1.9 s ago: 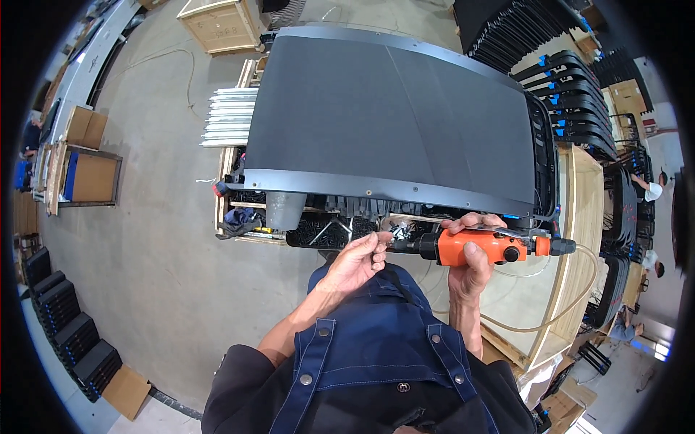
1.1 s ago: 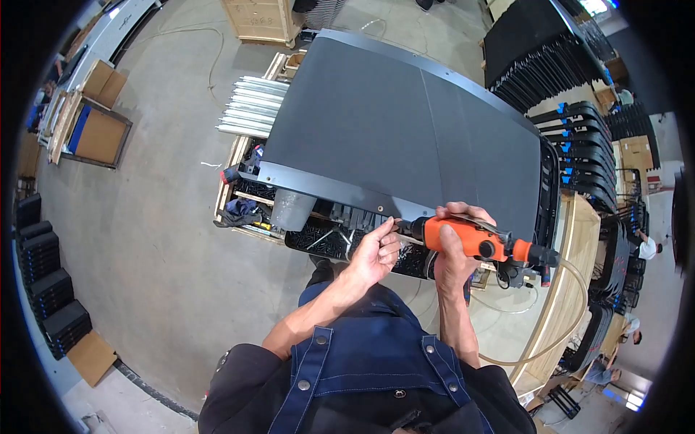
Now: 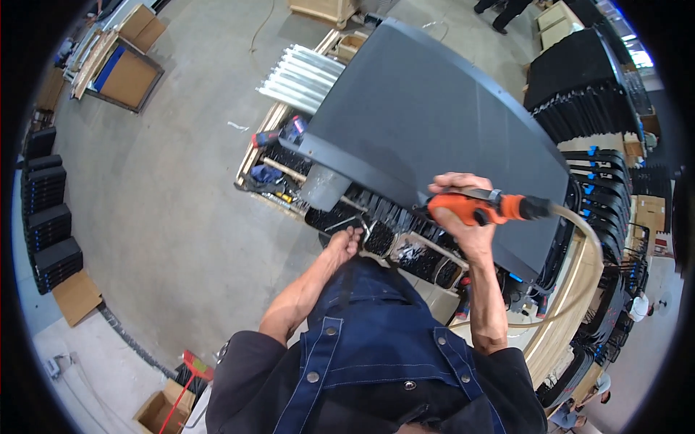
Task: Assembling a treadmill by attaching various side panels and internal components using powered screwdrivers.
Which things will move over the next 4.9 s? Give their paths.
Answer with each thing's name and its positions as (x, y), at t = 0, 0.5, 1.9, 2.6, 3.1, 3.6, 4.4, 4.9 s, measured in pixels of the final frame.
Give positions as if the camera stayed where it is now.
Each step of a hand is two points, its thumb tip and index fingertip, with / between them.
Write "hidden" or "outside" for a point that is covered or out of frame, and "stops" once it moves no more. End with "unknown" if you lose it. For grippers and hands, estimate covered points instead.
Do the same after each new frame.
orange pneumatic screwdriver: (472, 207) (475, 243) (413, 194) (352, 132) (313, 115) (308, 89) (289, 102) (492, 301)
small screw: hidden hidden (335, 203) (327, 156) hidden hidden hidden hidden
left hand: (353, 227)/(362, 230) (329, 244)/(337, 243) (323, 203)/(333, 202) (318, 155)/(329, 154) (280, 146)/(299, 153) (320, 84)/(289, 88) (305, 104)/(279, 106) (389, 253)/(398, 257)
right hand: (435, 211)/(455, 182) (454, 244)/(470, 220) (397, 188)/(425, 160) (319, 136)/(346, 103) (287, 136)/(292, 105) (280, 121)/(289, 101) (283, 134)/(286, 115) (472, 287)/(494, 283)

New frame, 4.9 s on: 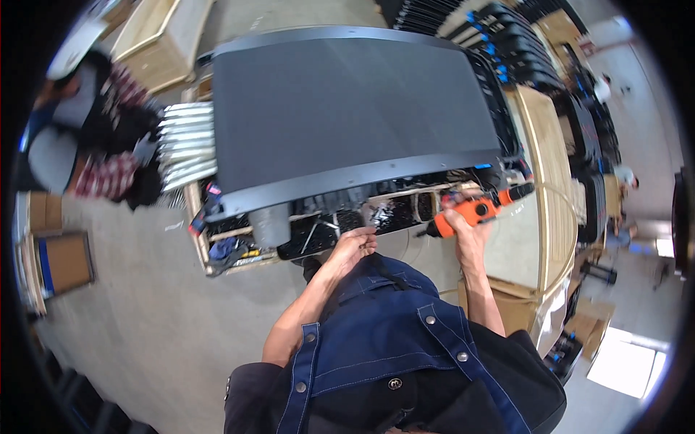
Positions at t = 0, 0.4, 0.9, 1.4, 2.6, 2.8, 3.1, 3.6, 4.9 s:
orange pneumatic screwdriver: (472, 212) (529, 248) (521, 227) (530, 218) (494, 193) (494, 193) (494, 193) (494, 193) hidden
metal roller with black pulley: hidden hidden (535, 223) (535, 223) (535, 223) (535, 223) (504, 232) (524, 235) (528, 189)
left hand: (362, 234)/(372, 231) (379, 219)/(378, 215) (383, 240)/(378, 242) (411, 233)/(404, 235) (456, 234)/(448, 236) (506, 227)/(499, 229) (507, 241)/(498, 242) (529, 231)/(520, 233) (527, 189)/(516, 193)
right hand: (446, 214)/(463, 196) (522, 241)/(525, 245) (514, 226)/(516, 226) (523, 212)/(525, 211) (542, 226)/(539, 223) (545, 232)/(542, 232) (502, 234)/(499, 239) (518, 235)/(518, 238) (455, 118)/(452, 115)

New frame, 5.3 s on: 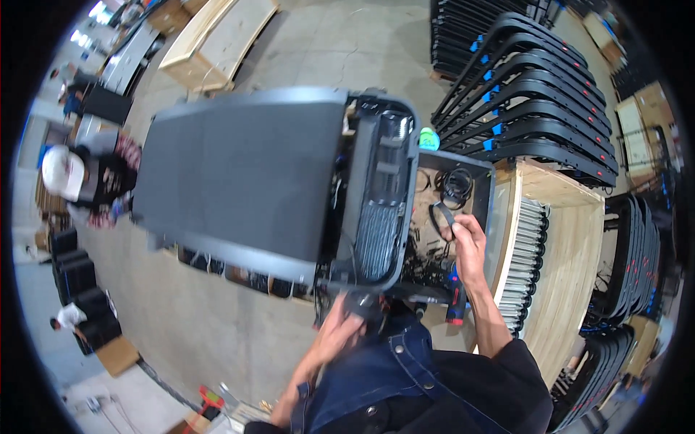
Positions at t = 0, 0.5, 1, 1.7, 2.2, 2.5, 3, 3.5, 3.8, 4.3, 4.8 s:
metal roller with black pulley: (361, 315) (351, 332) (320, 357) (287, 129) (321, 78) (315, 91) (313, 87) (342, 86) (365, 100) (376, 94) (374, 96)
black rubber drive belt: (440, 220) (355, 328) (342, 349) (405, 122) (392, 60) (317, 73) hidden hidden hidden hidden hidden
left hand: (360, 318)/(357, 293) (355, 341)/(347, 310) (309, 342)/(327, 316) (370, 128)/(358, 119) (320, 102)/(316, 95) (302, 160)/(293, 147) (309, 284)/(302, 280) (316, 290)/(313, 287) (341, 293)/(335, 291) (352, 278)/(340, 276) (341, 273)/(327, 277)
right hand: (451, 226)/(447, 222) (366, 329)/(363, 325) (336, 346)/(356, 330) (383, 122)/(394, 124) (372, 52)/(386, 70) (305, 79)/(324, 84) (319, 78)/(338, 85) (348, 81)/(370, 93) (380, 96)/(388, 108) (387, 86)/(395, 99) (408, 262)/(412, 262)

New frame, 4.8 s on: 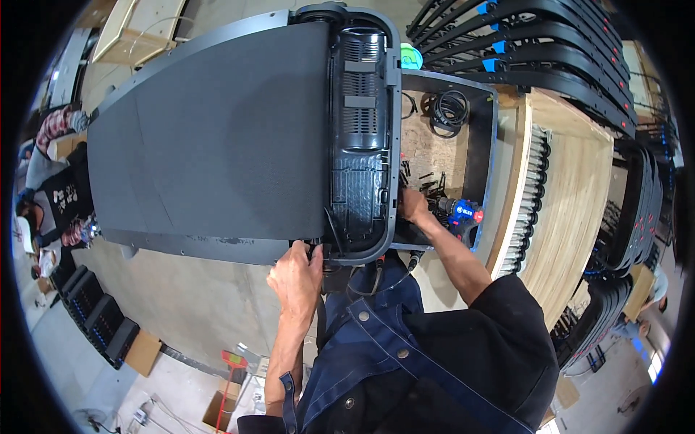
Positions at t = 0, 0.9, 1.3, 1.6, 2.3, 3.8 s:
blue and red cordless drill: (465, 217) (465, 217) (465, 217) (465, 217) (465, 217) (448, 290)
long black bolt: hidden (360, 255) (344, 234) (332, 234) (330, 244) hidden
left hand: (318, 249)/(303, 256) (297, 251)/(309, 244) (308, 240)/(320, 238) (303, 240)/(318, 237) (309, 245)/(310, 236) (304, 247)/(308, 236)
right hand: (397, 202)/(401, 199) (373, 262)/(377, 257) (353, 255)/(353, 250) (339, 252)/(341, 248) (353, 258)/(354, 248) (420, 297)/(424, 284)

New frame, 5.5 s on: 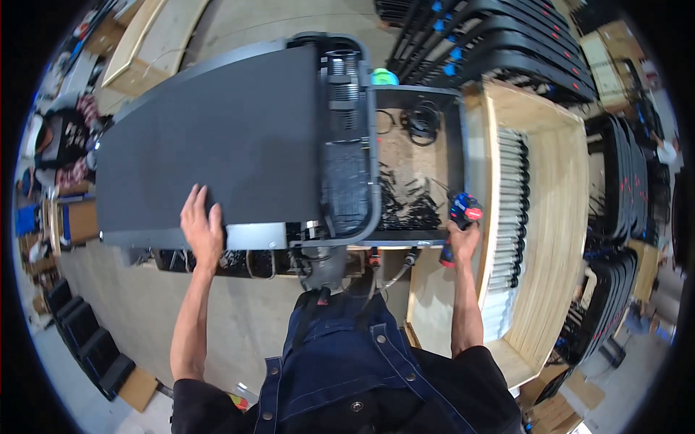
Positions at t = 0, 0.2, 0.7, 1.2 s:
blue and red cordless drill: (463, 217) (458, 221) (308, 277) (308, 277)
left hand: (215, 207)/(203, 188) (223, 209)/(209, 189) (155, 247)/(137, 219) (149, 234)/(144, 219)
right hand: (452, 222)/(462, 216) (463, 226)/(477, 219) (252, 273)/(263, 258) (229, 225)/(226, 221)

